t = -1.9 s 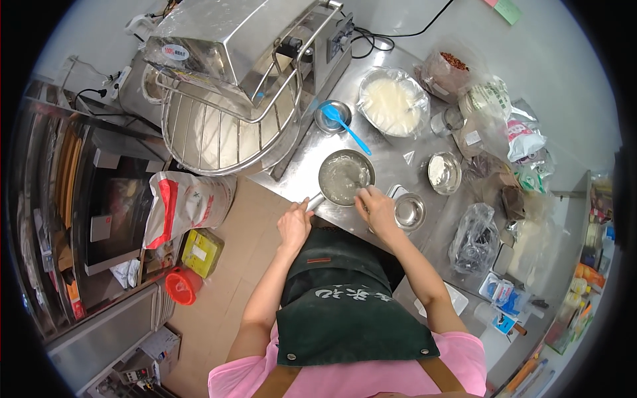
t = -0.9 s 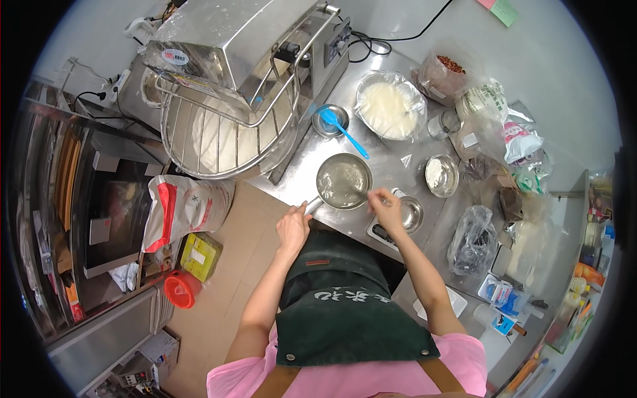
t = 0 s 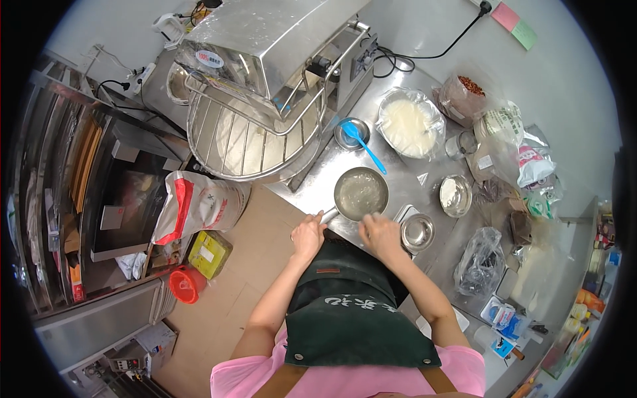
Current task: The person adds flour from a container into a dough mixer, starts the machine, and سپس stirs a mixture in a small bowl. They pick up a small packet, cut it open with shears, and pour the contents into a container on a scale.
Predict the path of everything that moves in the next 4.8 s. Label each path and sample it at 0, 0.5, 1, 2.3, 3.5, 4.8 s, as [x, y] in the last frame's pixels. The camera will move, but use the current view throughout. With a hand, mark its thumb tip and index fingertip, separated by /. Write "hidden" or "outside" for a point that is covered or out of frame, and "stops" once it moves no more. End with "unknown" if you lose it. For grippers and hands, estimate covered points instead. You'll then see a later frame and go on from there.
metal whisk: [366, 207] [366, 198] [361, 211] [366, 212] [376, 200] [382, 199]
right hand: [361, 226]/[367, 225] [360, 217]/[364, 216] [360, 226]/[363, 224] [374, 220]/[375, 218] [380, 212]/[377, 211] [377, 212]/[376, 210]

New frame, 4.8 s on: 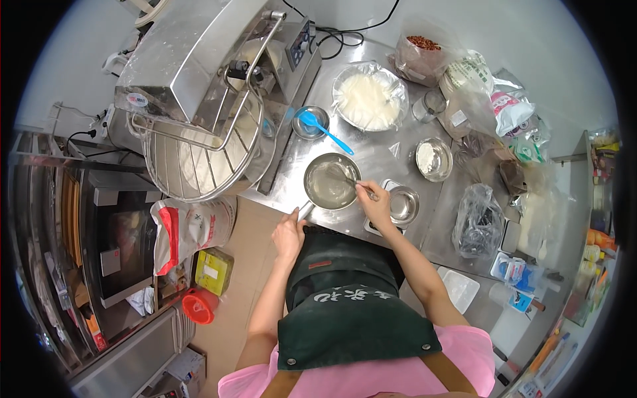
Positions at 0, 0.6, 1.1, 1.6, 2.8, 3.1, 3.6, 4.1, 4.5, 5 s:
metal whisk: [353, 182] [344, 200] [346, 176] [336, 177] stops
yellow and red packet: hidden hidden hidden hidden hidden hidden [243, 208] [241, 269] [253, 283] [280, 273]
left hand: [301, 223]/[296, 211] [301, 223]/[296, 211] [300, 220]/[296, 208] [306, 239]/[300, 236] [299, 321]/[298, 319] [306, 321]/[305, 320] [243, 275]/[237, 272] [239, 274]/[238, 271] [250, 285]/[249, 283] [273, 276]/[272, 275]
right hand: [352, 196]/[351, 193] [358, 196]/[356, 197] [362, 169]/[363, 171] [370, 192]/[371, 190] [267, 154]/[276, 152] [256, 151]/[269, 150] [247, 205]/[246, 206] [240, 264]/[224, 248] [254, 284]/[255, 280] [284, 274]/[284, 269]

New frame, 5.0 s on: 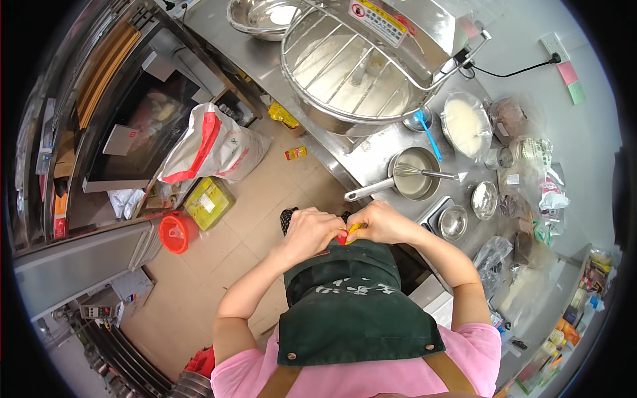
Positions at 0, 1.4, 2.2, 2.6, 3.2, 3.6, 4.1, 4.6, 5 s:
yellow and red packet: [347, 233] [267, 223] [272, 205] [278, 206] [295, 217] [348, 239] [424, 247] [440, 238] [438, 229]
left hand: [342, 233]/[340, 232] [265, 224]/[264, 220] [268, 208]/[267, 206] [277, 206]/[276, 205] [302, 220]/[305, 212] [351, 239]/[350, 231] [414, 241]/[420, 224] [423, 185]/[423, 171] [449, 214]/[462, 197]
right hand: [350, 235]/[350, 231] [289, 172]/[292, 163] [310, 83]/[313, 79] [284, 184]/[283, 179] [303, 214]/[304, 212] [360, 239]/[366, 237] [432, 253]/[439, 250] [446, 237]/[450, 242] [450, 231]/[456, 234]

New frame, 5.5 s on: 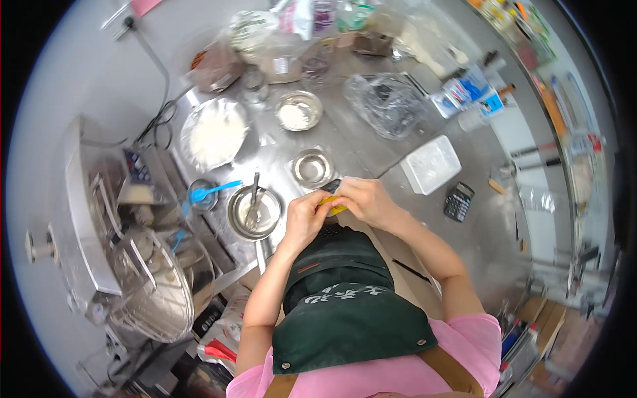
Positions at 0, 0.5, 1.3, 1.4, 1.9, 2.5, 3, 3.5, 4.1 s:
yellow and red packet: [333, 204] [363, 201] [343, 191] [343, 197] [332, 198] [384, 215] [403, 212] [389, 252] [398, 197]
left hand: [330, 203]/[330, 199] [358, 196]/[357, 195] [302, 184]/[301, 172] [322, 188]/[318, 171] [326, 196]/[324, 195] [382, 201]/[381, 206] [397, 202]/[394, 203] [300, 233]/[307, 225] [393, 197]/[393, 194]
right hand: [336, 202]/[343, 198] [375, 200]/[378, 198] [359, 190]/[363, 188] [355, 190]/[358, 187] [344, 201]/[347, 200] [394, 210]/[390, 213] [408, 205]/[413, 203] [382, 235]/[387, 229] [411, 192]/[414, 188]

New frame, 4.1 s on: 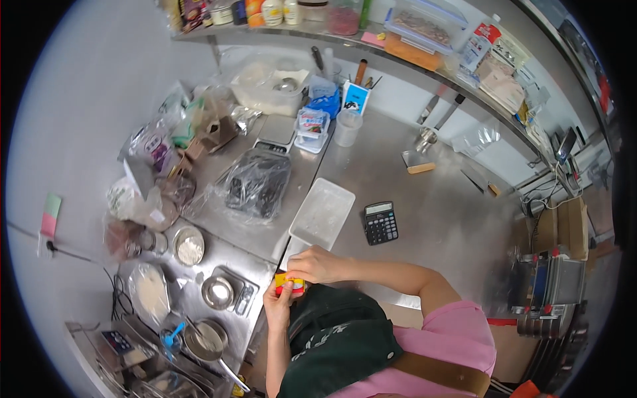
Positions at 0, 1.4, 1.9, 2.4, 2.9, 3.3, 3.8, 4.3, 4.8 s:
yellow and red packet: [289, 285] [260, 297] [239, 345] [236, 351] [236, 348] [223, 346] [210, 348] [210, 340] [226, 326]
kitchen shears: hidden [211, 318] outside outside outside outside outside [188, 317] [164, 317]
left hand: [289, 283]/[291, 278] [259, 300]/[260, 288] [236, 347]/[236, 337] [233, 351]/[232, 343] [234, 349]/[233, 341] [222, 347]/[222, 341] [209, 349]/[209, 343] [209, 341]/[209, 333] [222, 329]/[226, 317]
right hand: [291, 278]/[295, 271] [303, 288]/[292, 280] [271, 339]/[253, 329] [273, 338]/[256, 317] [267, 344]/[254, 322] [247, 342]/[236, 321] [228, 345]/[218, 327] [258, 272]/[254, 252] [242, 268]/[232, 266]

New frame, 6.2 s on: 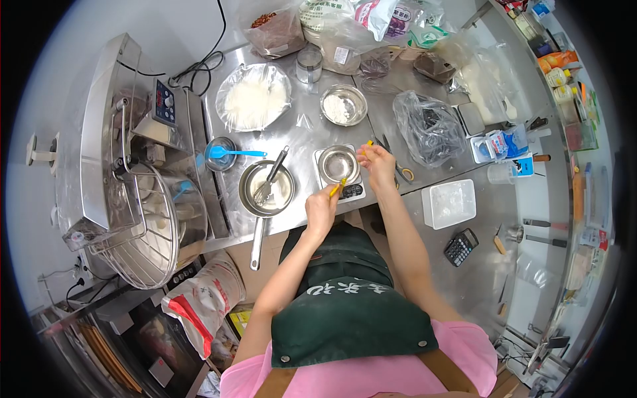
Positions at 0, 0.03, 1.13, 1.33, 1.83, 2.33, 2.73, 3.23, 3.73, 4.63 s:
yellow and red packet: [336, 188] [336, 186] [340, 171] stops
left hand: [338, 190]/[337, 186] [337, 188]/[336, 186] [328, 170]/[329, 179] [329, 177]/[329, 167] [332, 173]/[332, 168] [333, 174]/[335, 169] [334, 173]/[335, 170] [330, 172]/[330, 169] stops
right hand: [363, 149]/[361, 149] [363, 149]/[361, 150] [356, 171]/[357, 171] [356, 170]/[356, 170] [352, 169]/[350, 163] [351, 169]/[348, 165] [352, 169]/[348, 169] [350, 171]/[348, 160] [350, 172]/[346, 166] [355, 170]/[349, 165]

